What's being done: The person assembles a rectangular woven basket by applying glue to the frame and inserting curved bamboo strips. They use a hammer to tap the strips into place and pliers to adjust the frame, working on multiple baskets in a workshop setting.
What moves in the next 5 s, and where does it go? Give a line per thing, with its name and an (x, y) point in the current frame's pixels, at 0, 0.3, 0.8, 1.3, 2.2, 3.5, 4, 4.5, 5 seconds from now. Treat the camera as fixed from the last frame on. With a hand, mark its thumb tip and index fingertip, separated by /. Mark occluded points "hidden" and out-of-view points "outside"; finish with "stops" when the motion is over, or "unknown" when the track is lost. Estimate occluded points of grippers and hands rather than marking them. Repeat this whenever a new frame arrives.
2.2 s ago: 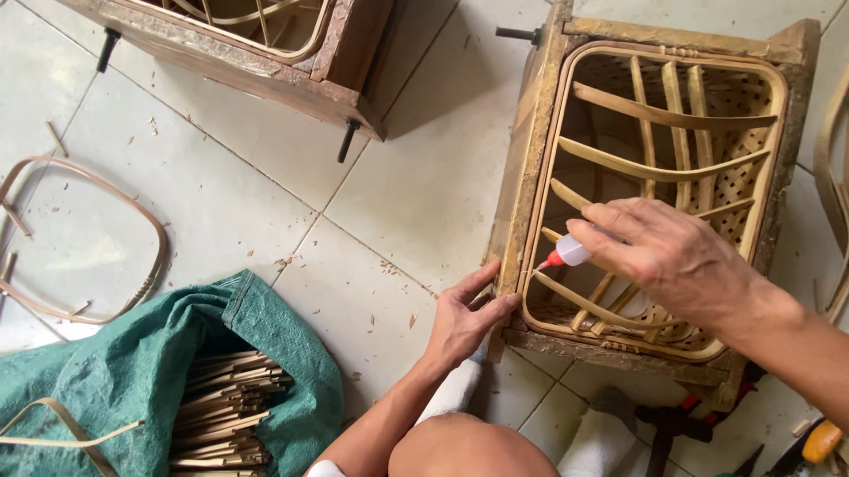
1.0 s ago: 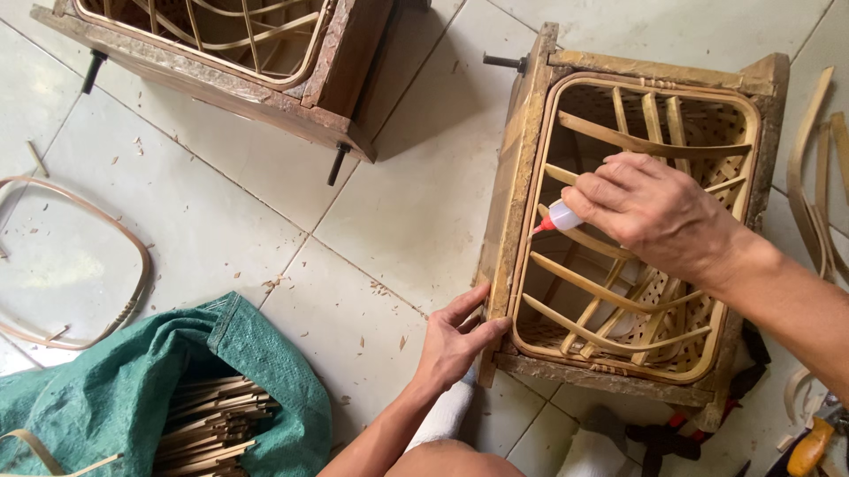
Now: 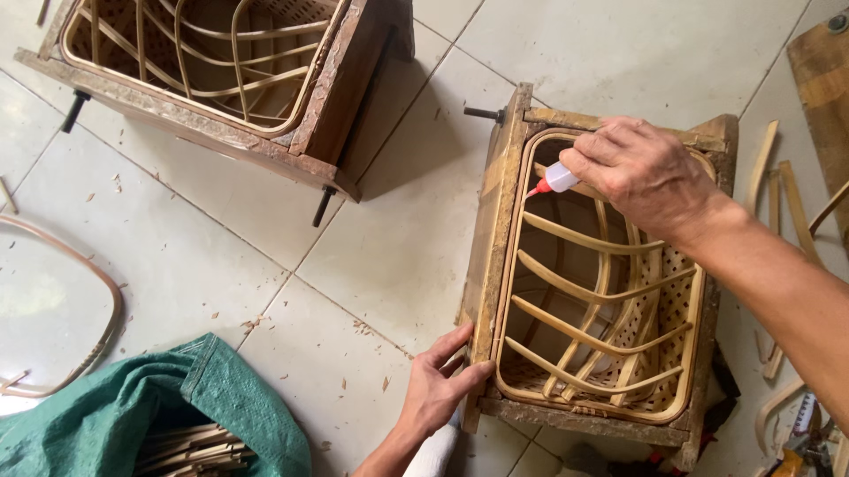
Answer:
small white glue bottle with red nozzle: (557, 178) (561, 150) (561, 131) (632, 139) (600, 139) (716, 156) (764, 165) (751, 234) (748, 271)
right hand: (583, 167)/(568, 153) (585, 132)/(576, 126) (579, 122)/(576, 111) (636, 162)/(649, 133) (618, 152)/(627, 130) (730, 176)/(739, 140) (767, 189)/(785, 162) (770, 234)/(740, 250) (761, 279)/(737, 287)

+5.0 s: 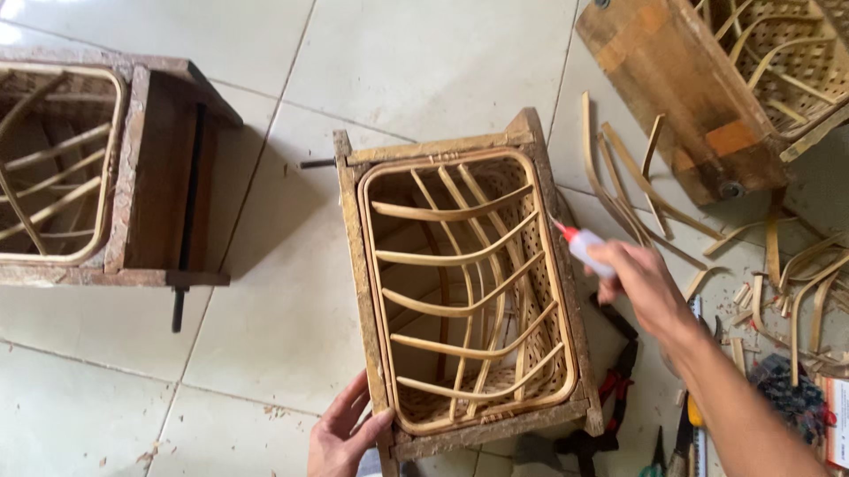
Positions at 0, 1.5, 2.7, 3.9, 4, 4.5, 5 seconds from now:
small white glue bottle with red nozzle: (588, 249) (605, 359) (574, 429) (495, 449) (482, 450) (447, 452) (425, 455)
yellowish wooden mold with woven basket and five cross braces: (464, 291) (459, 286) (453, 268) (443, 280) (443, 279) (439, 282) (437, 284)
left hand: (386, 415)/(368, 371) (381, 418)/(369, 376) (362, 426)/(329, 366) (372, 433)/(331, 376) (370, 434)/(333, 376) (373, 436)/(332, 378) (366, 437)/(328, 380)
right hand: (596, 255)/(587, 264) (609, 366)/(607, 382) (590, 457)/(584, 413) (512, 474)/(503, 429) (492, 470)/(487, 427) (461, 476)/(454, 434) outside/(440, 452)

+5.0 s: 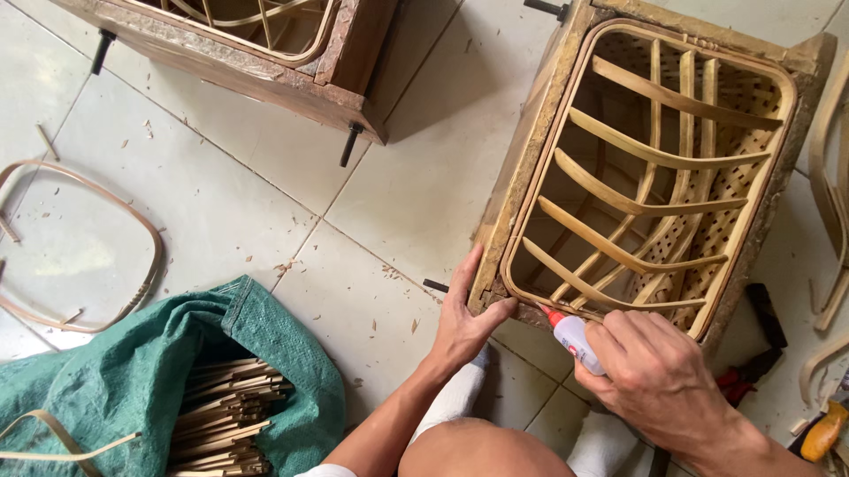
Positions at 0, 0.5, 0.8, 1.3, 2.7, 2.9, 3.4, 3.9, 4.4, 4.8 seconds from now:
small white glue bottle with red nozzle: (576, 339) (618, 215) (571, 203) (559, 212) outside outside outside outside (674, 17) (661, 8)
yellowish wooden mold with woven basket and five cross braces: (647, 183) (641, 200) (646, 201) (652, 196) (618, 213) (614, 212) (612, 215) (627, 212) stops
left hand: (510, 304)/(478, 245) (485, 272)/(485, 247) (487, 271)/(486, 247) (488, 269)/(485, 246) (482, 265)/(482, 243) (482, 265)/(481, 244) (482, 267)/(481, 247) (488, 268)/(487, 247) (487, 271)/(487, 249) (483, 273)/(483, 251)
right hand: (585, 364)/(598, 341) (654, 223)/(643, 184) (606, 197)/(583, 171) (586, 202)/(581, 177) outside outside unknown

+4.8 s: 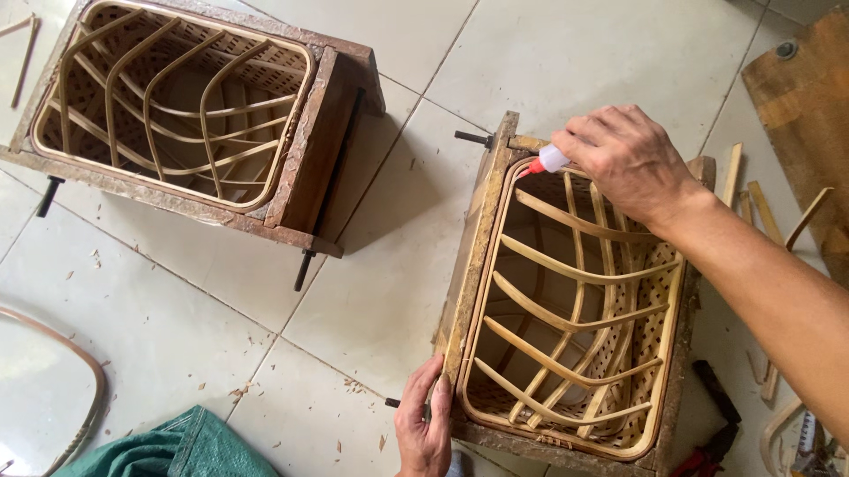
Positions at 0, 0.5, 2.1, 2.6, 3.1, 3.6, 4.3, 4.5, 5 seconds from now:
small white glue bottle with red nozzle: (550, 159) (633, 183) hidden (731, 315) stops
yellowish wooden mold with woven basket and five cross braces: (570, 305) (564, 311) (580, 299) (580, 299) (519, 321) (320, 305) (325, 299) (350, 291) (185, 237)
dark brown wooden mold with woven basket and bamboo braces: (186, 117) (186, 117) (222, 117) outside outside stops
left hand: (441, 385)/(440, 360) (440, 385)/(437, 360) (233, 201)/(185, 212) (193, 43)/(122, 53) (481, 188)/(485, 171) (170, 260)/(151, 264) (302, 377)/(297, 368) (325, 383)/(303, 371) (353, 259)/(325, 240)
right hand: (576, 151)/(566, 137) (639, 205)/(644, 172) unknown

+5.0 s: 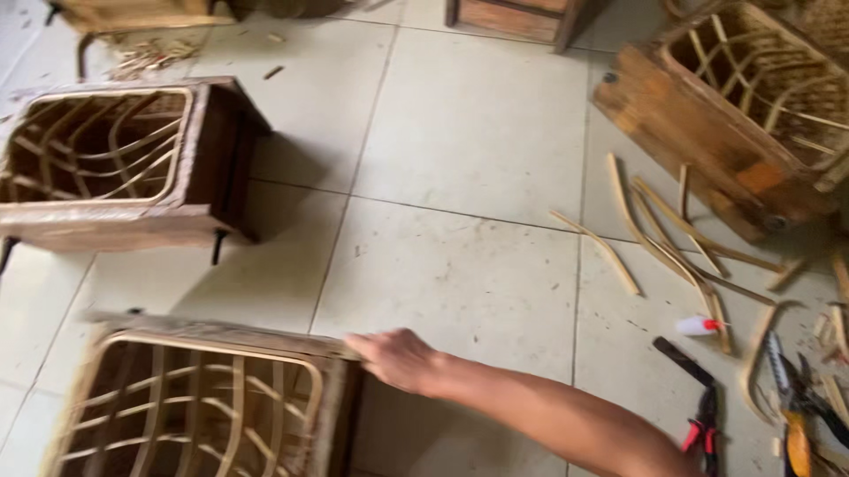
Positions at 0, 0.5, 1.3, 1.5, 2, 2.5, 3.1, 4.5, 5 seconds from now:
yellowish wooden mold with woven basket and five cross braces: (206, 404) (170, 342) stops
orange-brown wooden mold with woven basket and thin braces: (743, 113) (743, 113) (743, 113) (743, 113) (749, 149) (711, 161) (588, 236) (526, 332) (529, 342)
bunch of loose curved bamboo strips: (670, 238) (670, 238) (636, 259) (677, 289) (702, 354) stops
left hand: (337, 385)/(314, 375) (370, 340)/(325, 330) (460, 345)/(435, 309) (460, 340)/(437, 301) (457, 301)/(439, 270) (457, 301)/(435, 268) (512, 340)/(491, 308) outside/(485, 445) outside/(515, 467)
right hand: (362, 368)/(344, 334) (587, 257)/(618, 230) (644, 281)/(656, 270) (710, 307)/(712, 304) (679, 163)/(721, 133) (650, 167)/(664, 171) (558, 318)/(560, 297) outside outside

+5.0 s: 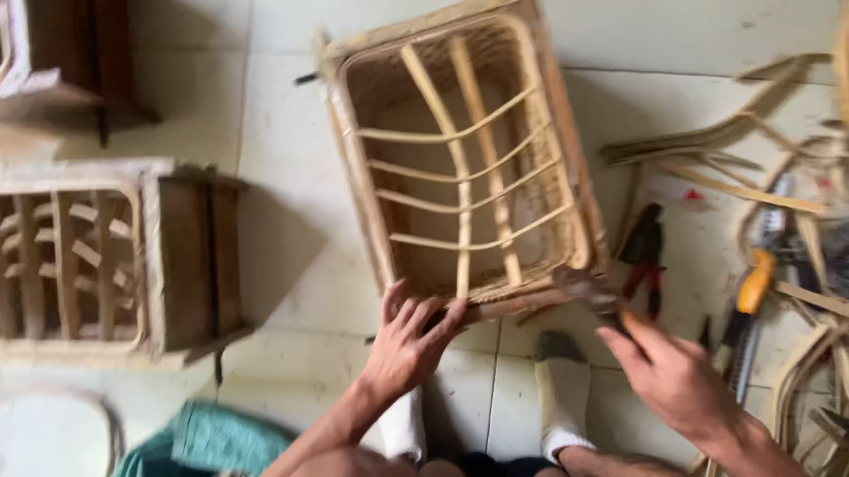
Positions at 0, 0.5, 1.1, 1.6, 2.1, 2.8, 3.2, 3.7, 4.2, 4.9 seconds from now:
orange-brown wooden mold with woven basket and thin braces: (458, 159) (465, 162) (458, 159) (463, 161) (480, 168) (479, 164) (456, 146) (451, 158) (445, 167) (447, 169)
hammer with dark metal head: (600, 299) (540, 310) (627, 245) (675, 272) (619, 306) (487, 327) (376, 251) (344, 178) (317, 93) outside
left hand: (454, 325)/(465, 296) (464, 321)/(446, 287) (397, 270)/(357, 235) (397, 284)/(377, 244) (400, 282)/(376, 244) (389, 292)/(387, 259) (412, 338)/(369, 271) (386, 292)/(387, 266) (397, 258)/(336, 221) (376, 246)/(332, 200)
right hand: (612, 335)/(622, 305) (568, 349)/(574, 318) (649, 288)/(652, 282) (657, 316)/(663, 318) (622, 344)/(625, 317) (512, 367)/(495, 301) (406, 278)/(388, 242) (373, 206)/(360, 176) (334, 108)/(341, 105) (410, 27)/(402, 29)

